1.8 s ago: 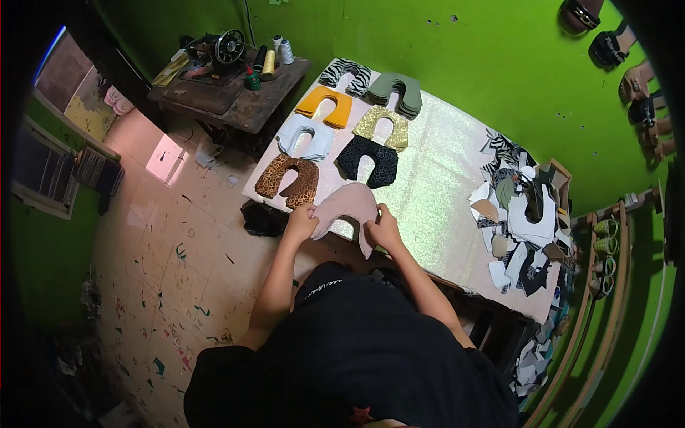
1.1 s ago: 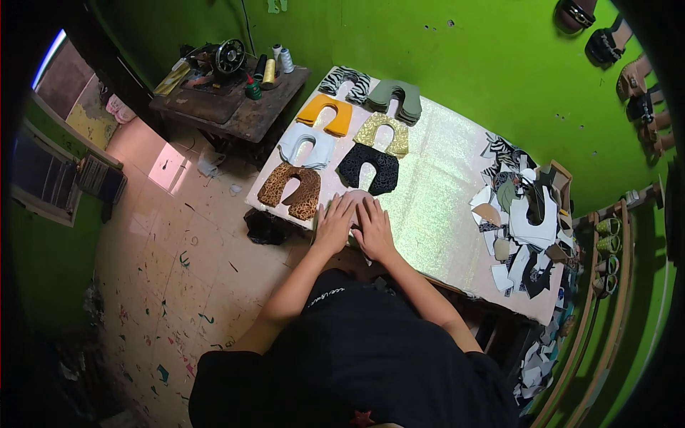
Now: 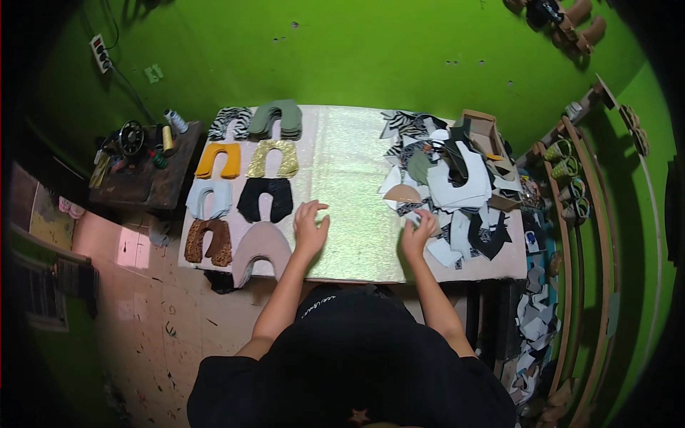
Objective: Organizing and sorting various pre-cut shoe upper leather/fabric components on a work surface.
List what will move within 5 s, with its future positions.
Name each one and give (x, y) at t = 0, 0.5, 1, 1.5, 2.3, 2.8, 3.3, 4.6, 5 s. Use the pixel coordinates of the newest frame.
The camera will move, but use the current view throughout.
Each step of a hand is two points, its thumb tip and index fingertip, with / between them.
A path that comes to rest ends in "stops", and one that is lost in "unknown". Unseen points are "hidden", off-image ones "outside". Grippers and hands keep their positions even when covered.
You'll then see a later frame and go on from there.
black leather upper with white backing: (460, 190) (460, 190) (460, 190) (467, 196) (462, 187) (467, 192) (464, 192) (431, 201) (461, 184)
left hand: (327, 218)/(325, 208) (390, 225)/(387, 211) (394, 221)/(385, 194) (395, 227)/(395, 206) (403, 213)/(400, 201) (413, 216)/(414, 211) (407, 213)/(408, 208) (400, 207)/(399, 205) (403, 217)/(396, 208)
right hand: (410, 222)/(416, 212) (447, 204)/(456, 192) (432, 211)/(444, 188) (450, 209)/(452, 190) (457, 194)/(463, 184) (459, 211)/(457, 190) (451, 212)/(458, 194) (425, 231)/(428, 208) (462, 194)/(457, 201)

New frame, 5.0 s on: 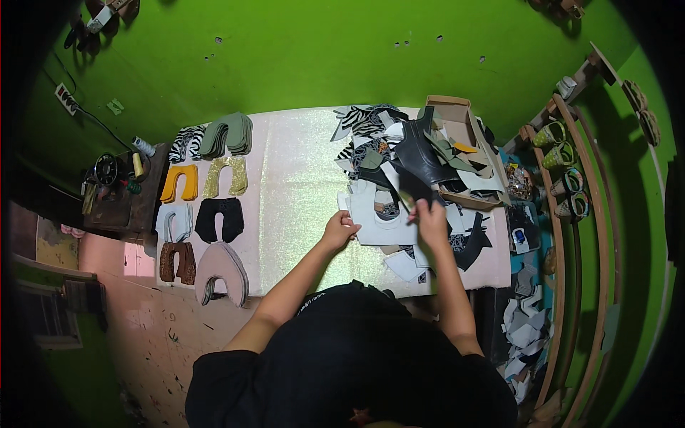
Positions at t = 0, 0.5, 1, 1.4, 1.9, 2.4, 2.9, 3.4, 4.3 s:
black leather upper with white backing: (415, 189) (384, 206) (316, 186) (299, 163) (288, 141) stops
black leather upper with white backing: (383, 225) (383, 225) (383, 225) (383, 225) (383, 225) (383, 225) (383, 216) (387, 226) (375, 185)
left hand: (360, 226)/(354, 216) (355, 212)/(350, 190) (285, 195)/(296, 197) (276, 187)/(274, 179) (272, 156)/(270, 157) (272, 168)/(254, 169) (361, 244)/(370, 223) (375, 254)/(383, 231) (358, 175)/(358, 172)
right hand: (418, 200)/(414, 207) (405, 212)/(401, 196) (352, 196)/(351, 188) (332, 183)/(334, 176) (316, 165)/(319, 152) (374, 249)/(377, 222) (383, 242)/(380, 225) (397, 241)/(395, 234) (410, 185)/(417, 177)

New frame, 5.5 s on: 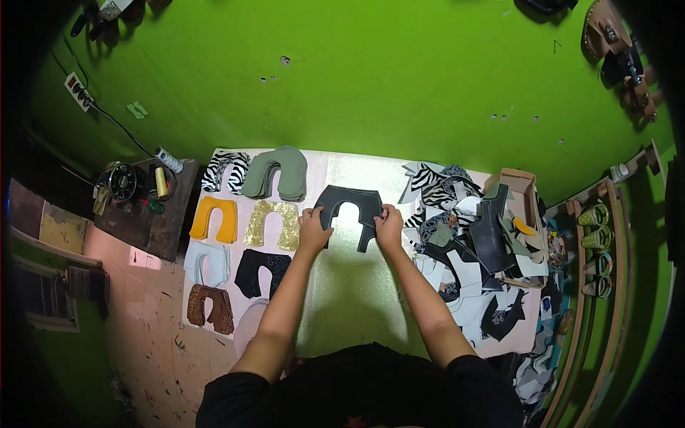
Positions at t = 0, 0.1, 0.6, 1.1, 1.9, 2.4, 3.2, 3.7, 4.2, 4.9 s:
black leather upper with white backing: (349, 199) (351, 199) (353, 197) (350, 196) (347, 168) stops
black leather upper with white backing: (466, 291) (466, 291) (466, 291) (466, 291) (466, 291) (466, 291) (444, 302) stops
left hand: (330, 230)/(321, 209) (332, 232)/(323, 211) (334, 233)/(323, 211) (338, 232)/(325, 209) (347, 218)/(334, 196) (350, 223)/(334, 201) (420, 318)/(427, 299) (427, 322)/(441, 306) (427, 316)/(435, 307) (430, 323)/(438, 303)
right hand: (377, 219)/(383, 208) (381, 216)/(386, 206) (383, 217)/(389, 209) (364, 231)/(378, 211) (374, 183)/(378, 175) (372, 194)/(380, 182) (470, 299)/(484, 291) (464, 309)/(472, 302) (461, 304)/(465, 300) (462, 309)/(459, 302)

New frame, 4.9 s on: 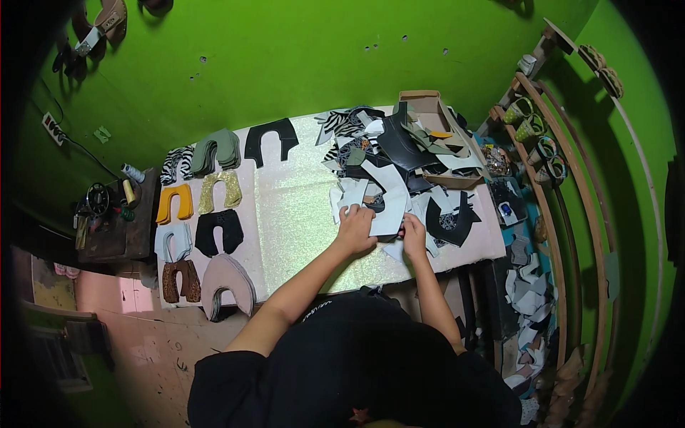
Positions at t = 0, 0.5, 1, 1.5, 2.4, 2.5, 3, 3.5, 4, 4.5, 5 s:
black leather upper with white backing: (383, 214) (349, 193) (306, 144) (275, 116) (268, 134) (268, 134) (263, 129) (263, 129) hidden hidden hidden
black leather upper with white backing: hidden (330, 185) (262, 221) (269, 187) (266, 184) (266, 184) (262, 177) (270, 143) (269, 135) stops
left hand: (374, 238)/(373, 216) (327, 190)/(331, 190) (254, 199)/(228, 173) (272, 179)/(275, 196) (267, 172)/(258, 165) (267, 172)/(261, 167) (266, 170)/(265, 172) (260, 164)/(260, 163) (262, 168)/(259, 161) (262, 171)/(247, 160) (267, 175)/(260, 166)
right hand: (404, 220)/(399, 216) (379, 175)/(377, 169) (333, 138)/(332, 129) (293, 113)/(292, 109) (290, 129)/(296, 127) (291, 129)/(296, 126) (274, 146)/(278, 152) (294, 136)/(293, 133) stops

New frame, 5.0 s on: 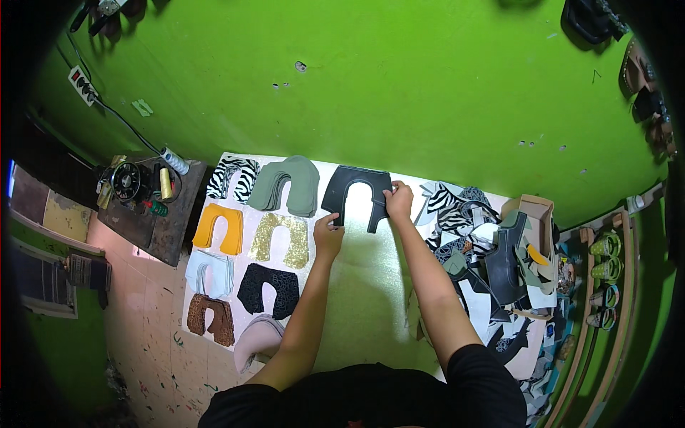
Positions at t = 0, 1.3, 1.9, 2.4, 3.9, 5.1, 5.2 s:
black leather upper with white backing: hidden (456, 323) (459, 324) (458, 317) (378, 233) (364, 181) (366, 180)
black leather upper with white backing: hidden hidden hidden (441, 300) (316, 203) stops
left hand: (342, 229)/(337, 215) (416, 337)/(422, 330) (440, 345)/(449, 322) (422, 308)/(425, 296) (344, 231)/(332, 224) (314, 224)/(311, 216) (316, 224)/(314, 217)
right hand: (385, 194)/(393, 185) (474, 321)/(492, 316) (473, 329)/(480, 327) (475, 330)/(481, 316) (403, 256)/(405, 243) (382, 196)/(390, 189) (387, 195)/(395, 187)

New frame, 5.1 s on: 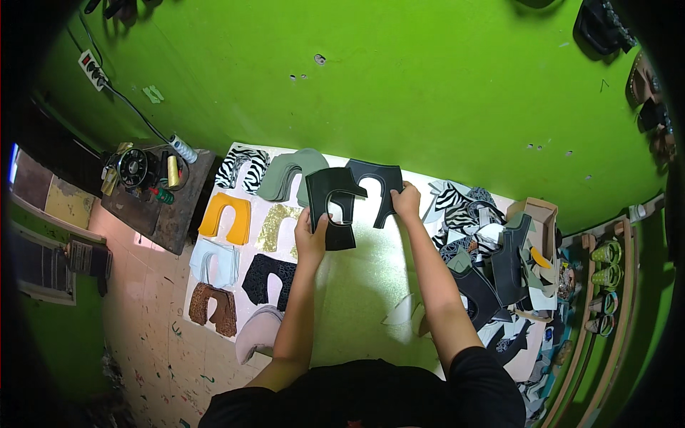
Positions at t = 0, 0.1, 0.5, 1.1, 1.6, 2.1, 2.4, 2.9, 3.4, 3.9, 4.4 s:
black leather upper with white backing: (375, 177) (377, 175) (375, 175) (367, 165) hidden hidden hidden hidden hidden hidden hidden
black leather upper with white backing: (330, 195) (332, 196) (344, 206) (376, 180) (373, 175) stops
black leather upper with white backing: (479, 296) (479, 296) (479, 296) (479, 296) (479, 296) (479, 296) (479, 296) (479, 296) (475, 292) (482, 304) (462, 326)
left hand: (325, 215)/(322, 207) (327, 216)/(326, 208) (334, 223)/(330, 210) (351, 204)/(339, 192) (361, 200)/(341, 178) (365, 206)/(345, 182) (363, 219)/(352, 200) (400, 293)/(399, 282) (407, 322)/(409, 299) (423, 330)/(424, 313) (459, 327)/(454, 289)
right hand: (392, 192)/(400, 186) (397, 191)/(405, 184) (397, 194)/(411, 185) (401, 190)/(403, 186) (399, 193)/(408, 182) (399, 193)/(409, 179) (401, 211)/(412, 196) (419, 316)/(427, 302) (463, 323)/(481, 321) (485, 333)/(486, 332) (479, 347)/(482, 344)

